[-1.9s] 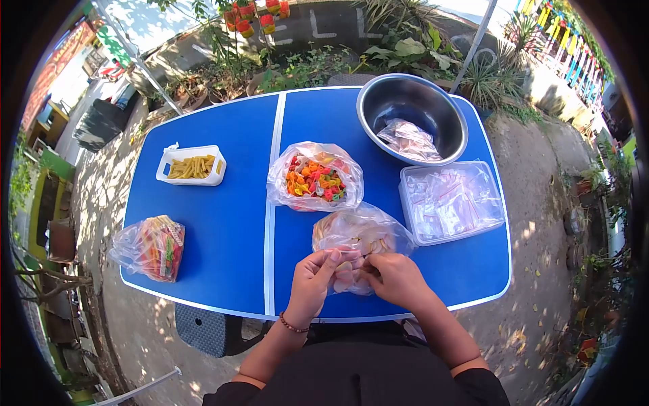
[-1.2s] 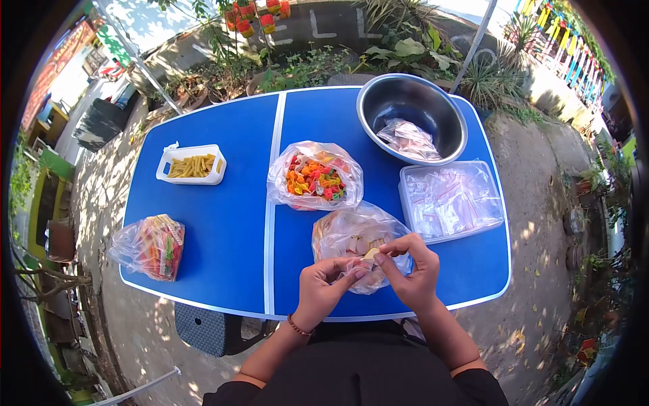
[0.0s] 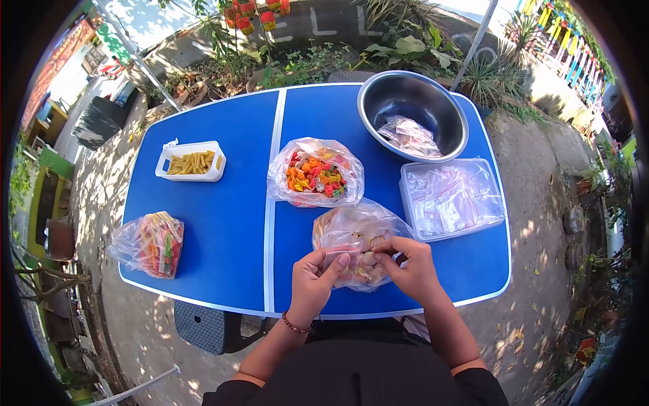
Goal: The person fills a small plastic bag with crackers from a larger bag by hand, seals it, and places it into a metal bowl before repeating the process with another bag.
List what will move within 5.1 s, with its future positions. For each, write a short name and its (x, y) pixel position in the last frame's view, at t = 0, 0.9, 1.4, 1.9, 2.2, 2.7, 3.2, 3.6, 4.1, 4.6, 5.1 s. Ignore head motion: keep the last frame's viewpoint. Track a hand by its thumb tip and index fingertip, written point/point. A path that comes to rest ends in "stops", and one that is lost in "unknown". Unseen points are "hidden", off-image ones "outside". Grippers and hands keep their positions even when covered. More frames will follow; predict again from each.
small clear zip bag: (342, 260) (355, 279) (347, 262) (354, 267) (359, 270) (353, 264) (349, 262) (358, 269) (358, 275) (360, 277) (353, 260)
pale yellow round cracker: hidden hidden hidden (375, 247) (366, 259) hidden hidden hidden hidden hidden hidden
left hand: (347, 258)/(352, 247) (357, 266)/(367, 263) (338, 254)/(351, 252) (358, 269)/(360, 258) (362, 273)/(361, 257) (357, 266)/(361, 254) (352, 263)/(357, 253) (362, 270)/(363, 254) (362, 267)/(372, 259) (360, 265)/(373, 261) (336, 247)/(354, 245)
right hand: (379, 256)/(376, 248) (381, 270)/(372, 265) (368, 267)/(372, 256) (384, 249)/(389, 242) (377, 262)/(380, 255) (380, 259)/(375, 250) (382, 264)/(378, 257) (388, 256)/(392, 248) (375, 268)/(371, 264) (377, 275)/(370, 267) (383, 270)/(378, 261)

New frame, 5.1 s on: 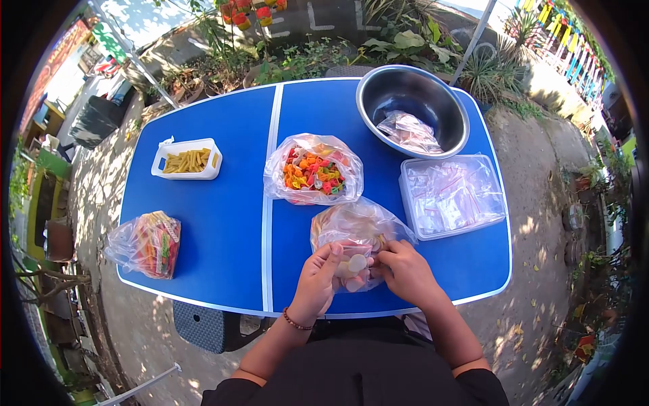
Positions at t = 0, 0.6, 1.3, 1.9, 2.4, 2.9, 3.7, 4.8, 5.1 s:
small clear zip bag: (352, 259) (358, 268) (364, 279) (365, 264) (334, 255) (328, 251) (334, 254) (341, 253) (327, 246)
left hand: (335, 246)/(353, 243) (363, 268)/(360, 250) (353, 259)/(374, 258) (363, 276)/(365, 255) (334, 249)/(339, 243) (331, 247)/(334, 241) (338, 254)/(341, 236) (339, 248)/(348, 239) (324, 239)/(334, 228)
right hand: (383, 268)/(378, 260) (392, 250)/(394, 240) (381, 274)/(379, 264) (386, 257)/(385, 251) (374, 263)/(372, 249) (358, 254)/(356, 246) (366, 258)/(364, 250) (363, 253)/(354, 239) (351, 255)/(347, 241)

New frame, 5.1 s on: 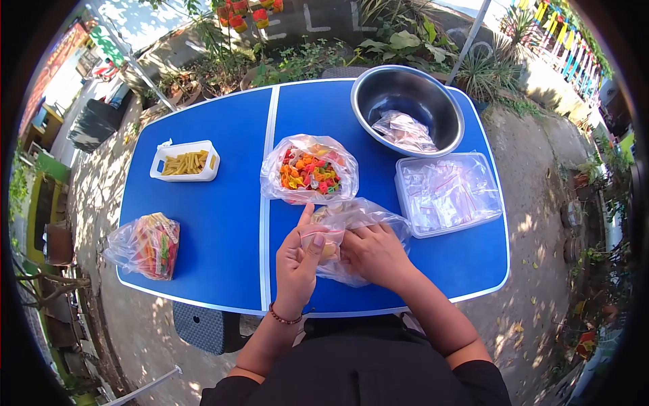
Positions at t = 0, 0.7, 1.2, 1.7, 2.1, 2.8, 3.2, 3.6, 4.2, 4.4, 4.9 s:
small clear zip bag: (322, 245) (325, 243) (342, 254) (358, 265) (361, 277) (368, 266) (371, 268) (366, 273) (369, 274) (370, 274) (374, 273)
left hand: (320, 237)/(329, 226) (323, 239)/(331, 226) (339, 246)/(346, 237) (364, 266)/(366, 251) (353, 255)/(374, 254) (355, 264)/(354, 257) (360, 269)/(359, 263) (364, 269)/(360, 267) (370, 270)/(368, 269) (370, 271)/(367, 268) (375, 277)/(367, 274)
right hand: (348, 254)/(344, 240) (365, 243)/(361, 235) (381, 241)/(381, 234) (373, 260)/(373, 256) (373, 271)/(366, 260) (392, 268)/(393, 261) (394, 267)/(395, 260) (384, 271)/(386, 265) (381, 275)/(382, 268) (382, 276)/(383, 269) (393, 275)/(394, 267)

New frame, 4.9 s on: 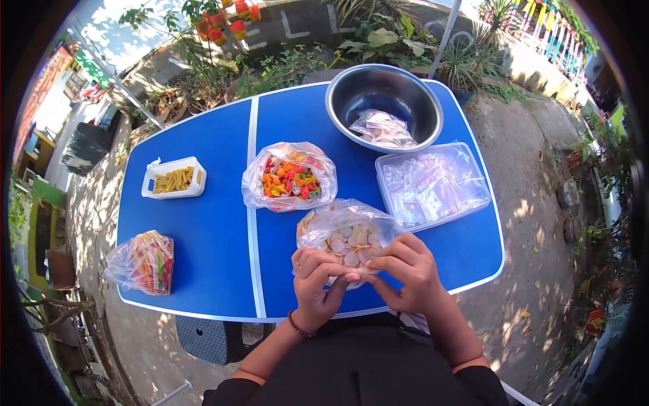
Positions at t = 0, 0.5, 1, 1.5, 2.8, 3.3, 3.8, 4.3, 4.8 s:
small clear zip bag: (360, 273) (366, 266) (403, 193) (383, 126) stops
small clear zip bag: hidden hidden hidden hidden (355, 261) (351, 282) (348, 278) (339, 270) (344, 274)
pale yellow round cracker: hidden hidden hidden hidden hidden hidden hidden (353, 239) (341, 264)
left hand: (358, 276)/(350, 275) (382, 273)/(374, 252) (384, 239)/(378, 214) (371, 231)/(367, 213) (347, 264)/(343, 257) (355, 287)/(343, 265) (346, 287)/(358, 275) (340, 272)/(338, 260) (346, 271)/(346, 258)
right hand: (376, 274)/(375, 266) (391, 264)/(389, 255) (422, 193)/(423, 184) (412, 139)/(408, 125) (382, 260)/(379, 251) (364, 286)/(366, 282) (372, 267)/(365, 259) (365, 240)/(362, 236) (355, 265)/(356, 260)

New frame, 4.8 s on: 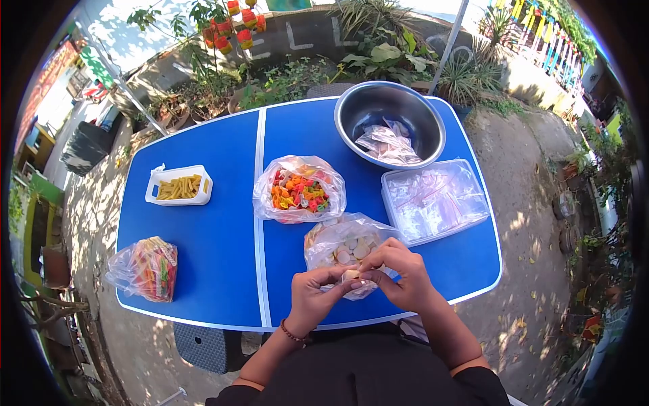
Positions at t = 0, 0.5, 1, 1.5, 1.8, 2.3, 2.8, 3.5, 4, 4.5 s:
small clear zip bag: (353, 284) (342, 271) (346, 273) (352, 288) (355, 284) (335, 270) (349, 281) (355, 290) (347, 271) (351, 274)
pale round cracker: hidden hidden (360, 253) (356, 274) hidden hidden hidden hidden hidden hidden
left hand: (355, 282)/(354, 269) (339, 268)/(342, 257) (344, 272)/(342, 260) (358, 282)/(360, 270) (353, 277)/(355, 266) (323, 253)/(333, 249) (350, 274)/(352, 268) (358, 279)/(362, 275) (342, 264)/(347, 253) (350, 268)/(356, 263)
right hand: (364, 276)/(365, 271) (370, 263)/(363, 258) (370, 261)/(370, 255) (368, 272)/(367, 268) (371, 273)/(362, 272) (359, 280)/(353, 273) (379, 260)/(379, 247) (372, 285)/(366, 278) (380, 273)/(371, 270) (379, 262)/(380, 256)

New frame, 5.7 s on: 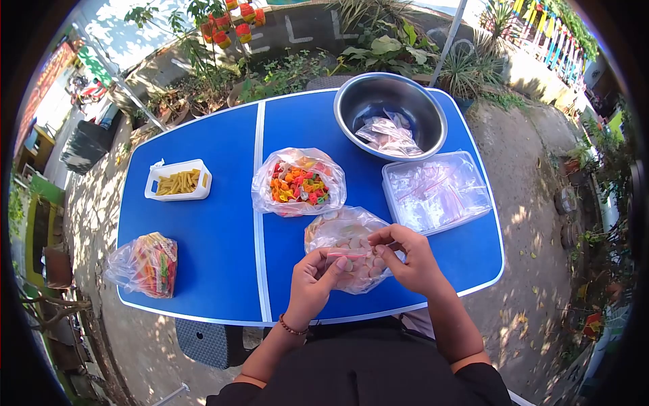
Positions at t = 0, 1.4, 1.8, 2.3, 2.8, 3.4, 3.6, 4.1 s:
small clear zip bag: (346, 264) (336, 263) (356, 271) (354, 279) (340, 263) (360, 272) (361, 272) (352, 279)
left hand: (343, 260)/(347, 252) (333, 254)/(338, 246) (358, 274)/(356, 261) (351, 269)/(357, 265) (334, 253)/(339, 246) (356, 271)/(353, 257) (356, 271)/(353, 257) (348, 264)/(355, 257)
right hand: (376, 255)/(370, 246) (379, 270)/(374, 265) (372, 254)/(373, 247) (369, 271)/(360, 268) (375, 268)/(371, 262) (376, 255)/(382, 249) (374, 258)/(380, 253) (361, 280)/(359, 275)

